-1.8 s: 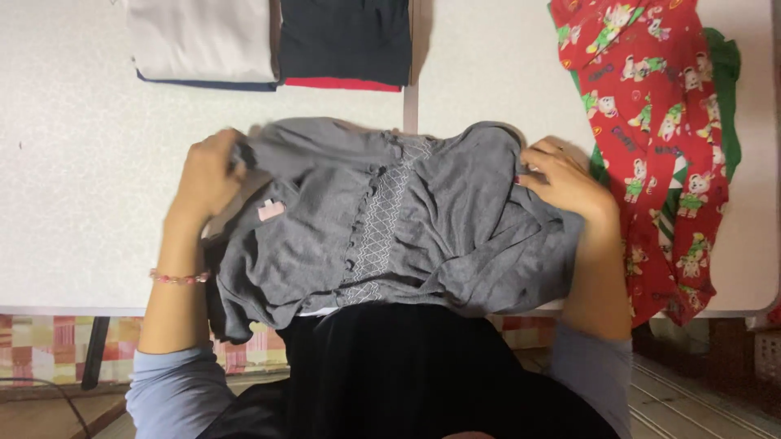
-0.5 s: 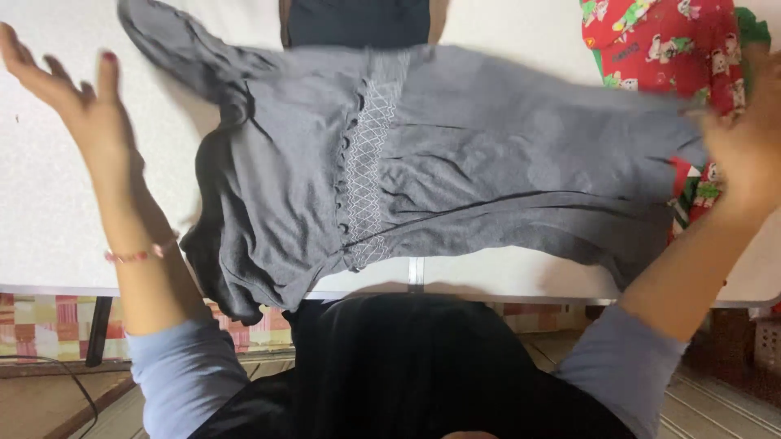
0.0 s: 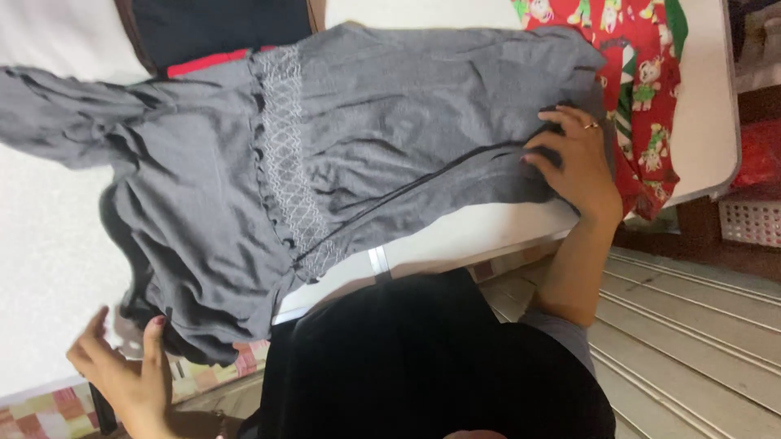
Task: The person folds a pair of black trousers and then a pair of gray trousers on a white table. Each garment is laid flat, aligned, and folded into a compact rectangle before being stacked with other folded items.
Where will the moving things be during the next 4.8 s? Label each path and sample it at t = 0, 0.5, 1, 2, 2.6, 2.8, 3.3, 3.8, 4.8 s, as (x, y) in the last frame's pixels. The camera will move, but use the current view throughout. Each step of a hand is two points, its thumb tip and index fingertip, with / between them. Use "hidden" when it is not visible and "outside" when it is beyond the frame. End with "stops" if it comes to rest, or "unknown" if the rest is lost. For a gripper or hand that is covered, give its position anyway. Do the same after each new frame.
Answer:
gray smocked dress: (354, 152) (319, 172) (328, 159) (331, 158) (338, 164) (345, 163) (335, 155) (325, 166) (306, 162)
left hand: (159, 320)/(105, 311) (69, 358)/(78, 364) (86, 179)/(56, 144) (9, 146)/outside (121, 340)/(71, 338) (134, 329)/(104, 349) (61, 359)/(38, 366) (58, 379)/(70, 406) outside
right hand: (528, 160)/(530, 150) (575, 189)/(582, 173) (548, 85)/(577, 36) outside (593, 202)/(595, 190) (617, 203)/(616, 191) (611, 224)/(617, 202) (586, 241)/(589, 226) (656, 191)/(674, 182)

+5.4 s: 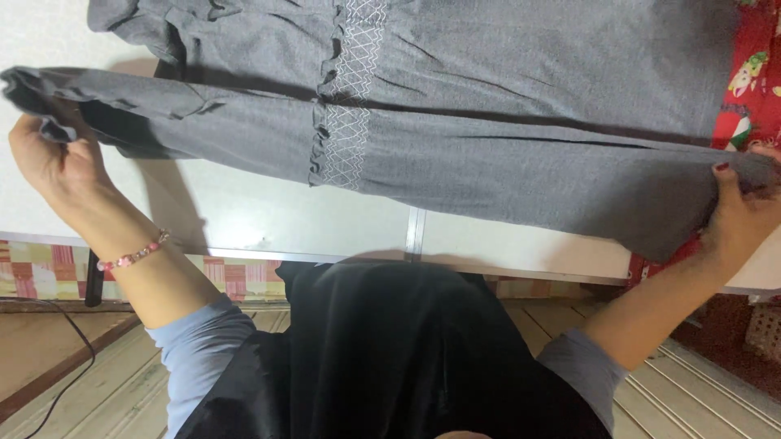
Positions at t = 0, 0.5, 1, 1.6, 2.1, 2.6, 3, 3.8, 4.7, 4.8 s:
gray smocked dress: (397, 110) (415, 105) (419, 92) (414, 109) stops
left hand: (53, 100)/(40, 87) (126, 75)/(86, 55) (139, 25)/outside (237, 27)/outside (233, 23)/outside (232, 16)/outside (233, 16)/outside (231, 17)/outside (220, 9)/(210, 7) (211, 6)/outside
right hand: (716, 169)/(753, 154) (701, 150)/(741, 127) (722, 107)/(750, 71) (674, 21)/(695, 1) (677, 23)/(695, 11) (679, 21)/(694, 12) (681, 21)/(695, 12) (680, 19)/(695, 9) (686, 17)/(704, 2) (698, 18)/(713, 3)

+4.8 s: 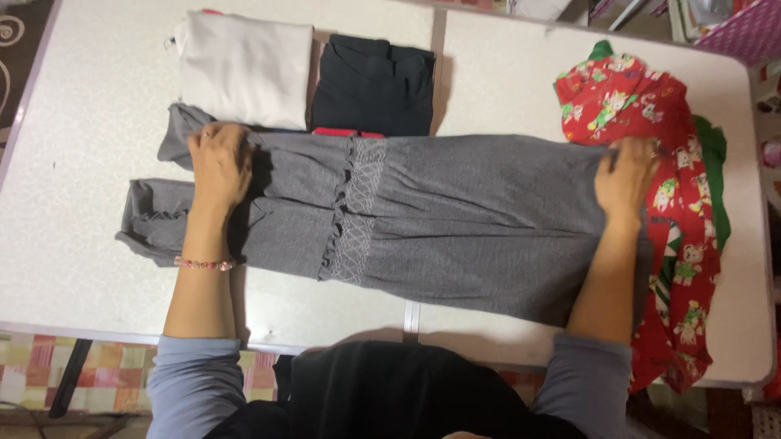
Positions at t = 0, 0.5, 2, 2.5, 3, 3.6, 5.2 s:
gray smocked dress: (400, 219) (414, 215) (407, 241) (406, 240) (402, 238) (397, 235) (377, 251)
left hand: (250, 145)/(245, 141) (194, 160)/(214, 137) (158, 199)/(123, 201) (126, 200)/(123, 214) unknown
right hand: (610, 155)/(617, 146) (695, 170)/(702, 162) (670, 233)/(671, 236) (669, 226)/(670, 226) (649, 284)/(661, 291) (623, 294)/(634, 286) (375, 228)/(329, 178)

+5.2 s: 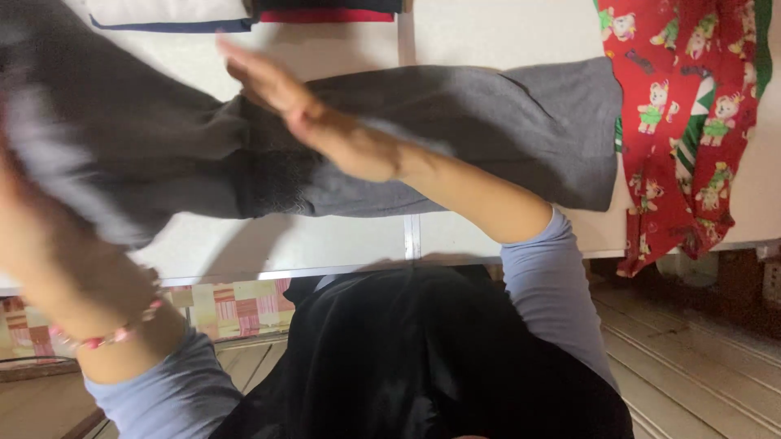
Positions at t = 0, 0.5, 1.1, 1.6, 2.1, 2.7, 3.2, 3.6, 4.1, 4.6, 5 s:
gray smocked dress: (330, 152) (467, 116) (471, 137) (471, 136) (477, 139) (480, 135) (468, 139) (470, 142) (503, 129) (507, 146) (497, 145)
left hand: outside/(0, 78) (579, 147)/(598, 99) (413, 157)/(388, 80) (360, 91)/(365, 77) (347, 86)/(345, 81) (390, 160)/(375, 100) (350, 173)/(315, 129) (351, 167)/(347, 145) (537, 160)/(535, 72) (456, 114)/(442, 116) (434, 139)/(423, 135)
right hand: (301, 113)/(230, 53) (610, 112)/(591, 64) (546, 182)/(566, 144) (601, 149)/(603, 146) (630, 79)/(623, 62) (580, 115)/(582, 94) (509, 194)/(534, 150) (397, 236)/(438, 159) (446, 206)/(453, 198) (519, 189)/(498, 168) (528, 186)/(534, 165)

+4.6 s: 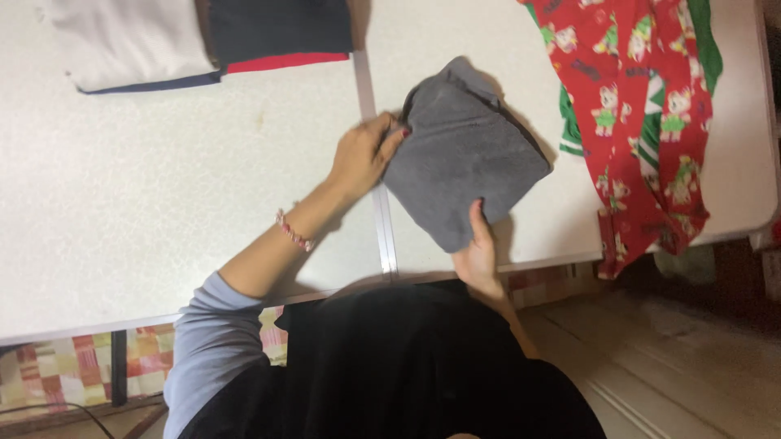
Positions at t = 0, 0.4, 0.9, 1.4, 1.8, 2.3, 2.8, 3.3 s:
gray smocked dress: (464, 156) (455, 156) (457, 157) (447, 168) (396, 139) outside outside outside
left hand: (411, 132)/(399, 135) (391, 157)/(381, 154) (389, 146)/(369, 131) (407, 166)/(378, 139) (325, 117)/(337, 78) outside outside outside
right hand: (481, 196)/(461, 178) (493, 192)/(497, 171) (509, 193)/(536, 175) (474, 193)/(534, 163) (444, 151)/(467, 79) outside (168, 11)/outside (499, 11)/outside

